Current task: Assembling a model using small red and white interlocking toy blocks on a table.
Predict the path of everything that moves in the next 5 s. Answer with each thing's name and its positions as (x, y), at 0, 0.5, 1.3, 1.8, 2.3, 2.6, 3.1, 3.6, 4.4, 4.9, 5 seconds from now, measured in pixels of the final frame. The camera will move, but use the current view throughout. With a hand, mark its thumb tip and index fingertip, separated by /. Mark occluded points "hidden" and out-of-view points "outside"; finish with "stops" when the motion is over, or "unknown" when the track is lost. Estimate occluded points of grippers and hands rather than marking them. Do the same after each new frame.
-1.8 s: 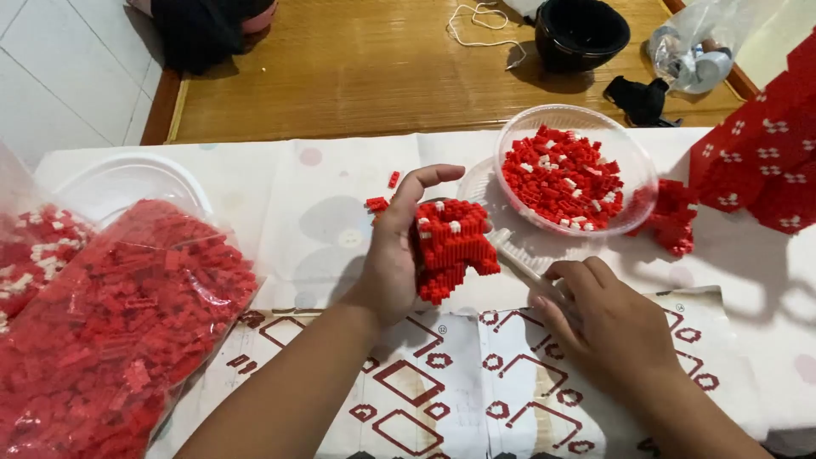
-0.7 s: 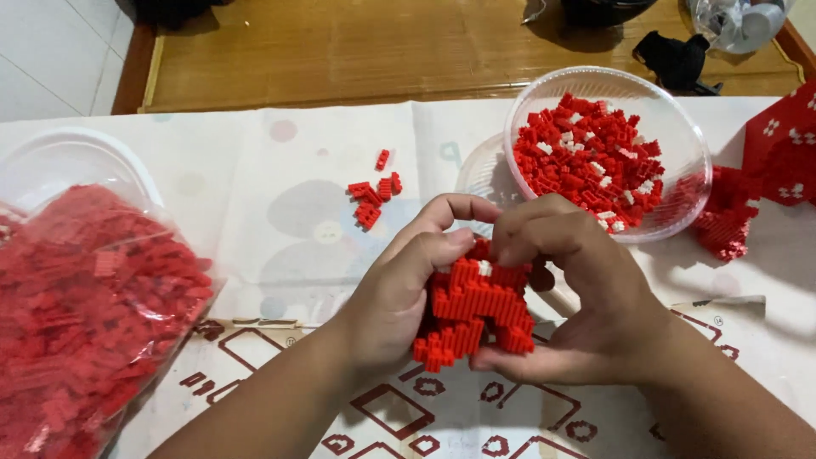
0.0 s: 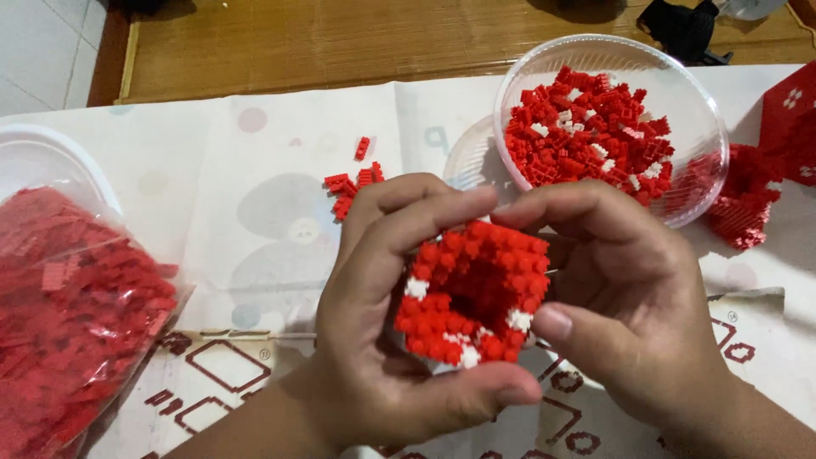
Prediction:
red and white hollow block model: (473, 293) (470, 312) (433, 291) (437, 287) (477, 267) (483, 263) (484, 268) (498, 258) (519, 329) (512, 291) (515, 288)
left hand: (524, 400)/(475, 198) (529, 393)/(470, 225) (381, 198)/(457, 204) (413, 209)/(455, 199) (482, 356)/(478, 197) (477, 344)/(475, 207) (477, 337)/(485, 229) (488, 325)/(470, 186) (515, 370)/(493, 251) (486, 316)/(495, 246) (494, 324)/(498, 246)
right hand: (542, 316)/(514, 215) (540, 323)/(511, 227) (570, 322)/(524, 201) (450, 332)/(453, 223) (486, 281)/(509, 198) (493, 279)/(510, 189) (497, 292)/(508, 204) (503, 298)/(513, 175) (580, 330)/(543, 251) (544, 324)/(501, 193) (532, 303)/(507, 200)

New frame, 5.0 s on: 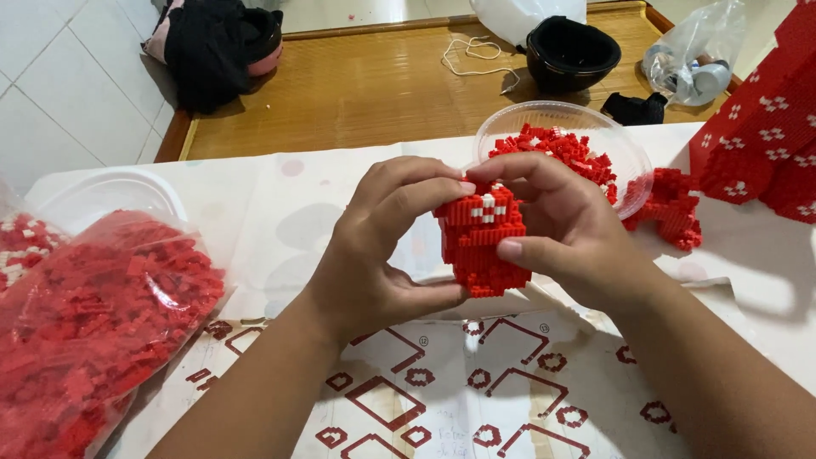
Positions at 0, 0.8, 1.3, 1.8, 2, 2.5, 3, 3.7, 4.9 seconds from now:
red and white hollow block model: (485, 237) (484, 245) (486, 247) (481, 207) (475, 215) (464, 227) (432, 220) (467, 178) (428, 191)
left hand: (476, 278)/(465, 193) (457, 230)/(453, 211) (463, 238)/(460, 214) (467, 237)/(449, 155) (451, 208)/(459, 163) (426, 214)/(468, 176) (403, 221)/(432, 177) (420, 168)/(452, 144) (378, 172)/(404, 182)
right hand: (496, 245)/(476, 180) (485, 249)/(464, 196) (485, 252)/(468, 197) (483, 232)/(494, 160) (473, 262)/(483, 166) (553, 177)/(483, 166) (508, 190)/(528, 211) (487, 442)/(466, 385) unknown

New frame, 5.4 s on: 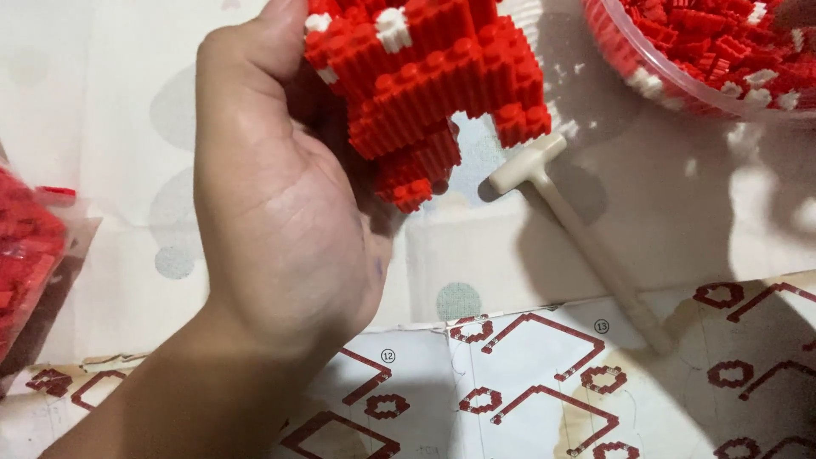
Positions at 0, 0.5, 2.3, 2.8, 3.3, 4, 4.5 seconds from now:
red and white hollow block model: (427, 83) (466, 38) (511, 116) (521, 137) (539, 96) (505, 159) (529, 175)
left hand: (289, 5)/(347, 71) (577, 136)/(501, 2) (669, 376)/(540, 183) unknown

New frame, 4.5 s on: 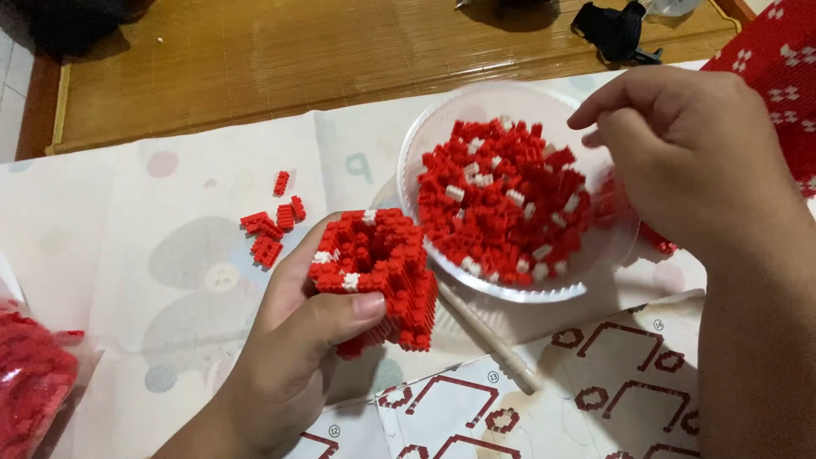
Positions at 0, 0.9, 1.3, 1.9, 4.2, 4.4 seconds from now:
red and white hollow block model: (376, 274) (355, 271) (350, 270) (354, 269) (338, 248) (354, 269)
left hand: (377, 298)/(397, 241) (368, 317)/(359, 222) (364, 321)/(347, 216) (371, 316)/(361, 220) (378, 314)/(339, 225) (426, 371)/(357, 215)
right hand: (624, 122)/(578, 136) (579, 162)/(565, 151) (548, 258)/(526, 253) (510, 311)/(505, 306) unknown

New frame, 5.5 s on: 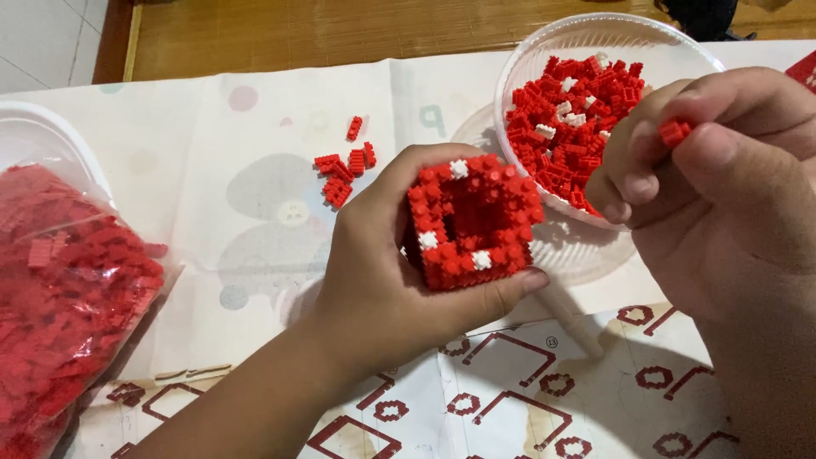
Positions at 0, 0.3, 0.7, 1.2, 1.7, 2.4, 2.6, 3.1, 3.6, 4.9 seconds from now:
red and white hollow block model: (474, 219) (476, 210) (455, 225) (461, 235) (465, 232) (461, 220) (467, 219) (461, 219) (474, 259) (460, 252)
small red brick: (675, 131) (663, 94) (599, 109) (583, 131) (573, 140) (576, 149) (553, 167) (538, 199) (592, 204) hidden
left hand: (539, 288)/(489, 167) (496, 237)/(495, 188) (477, 251)/(470, 183) (487, 262)/(471, 186) (502, 279)/(475, 185) (490, 259)/(465, 182) (502, 263)/(472, 175) (502, 268)/(471, 188) (521, 328)/(495, 205) (510, 314)/(478, 201)
right hand: (690, 145)/(681, 120) (674, 107)/(678, 90) (603, 116)/(618, 131) (593, 131)/(583, 132) (577, 137)/(573, 136) (578, 145)/(581, 134) (560, 166)/(560, 151) (549, 199)/(550, 170) (607, 211)/(610, 176) unknown

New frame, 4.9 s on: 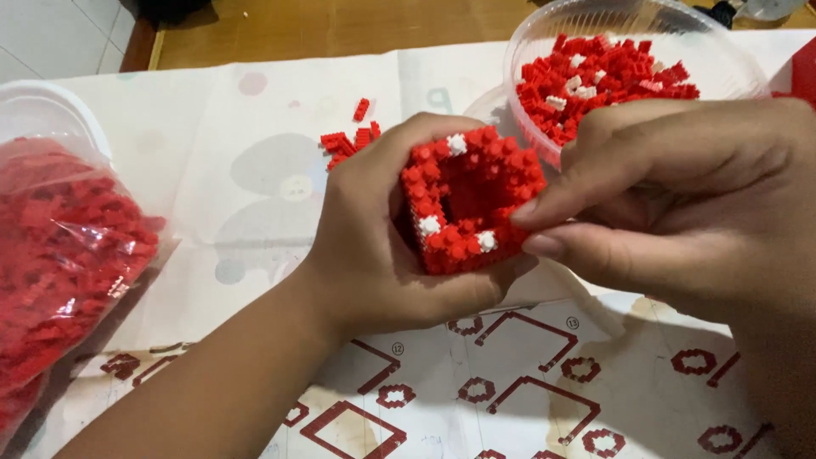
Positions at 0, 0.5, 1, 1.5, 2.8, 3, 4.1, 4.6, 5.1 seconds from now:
red and white hollow block model: (472, 199) (468, 189) (468, 187) (482, 212) (483, 208) (479, 201) (470, 213) (470, 216) (474, 210)
left hand: (528, 268)/(491, 141) (523, 256)/(481, 137) (513, 257)/(476, 136) (533, 278)/(495, 143) (534, 274)/(491, 146) (536, 264)/(489, 147) (533, 275)/(494, 153) (530, 277)/(496, 154) (532, 270)/(496, 147)

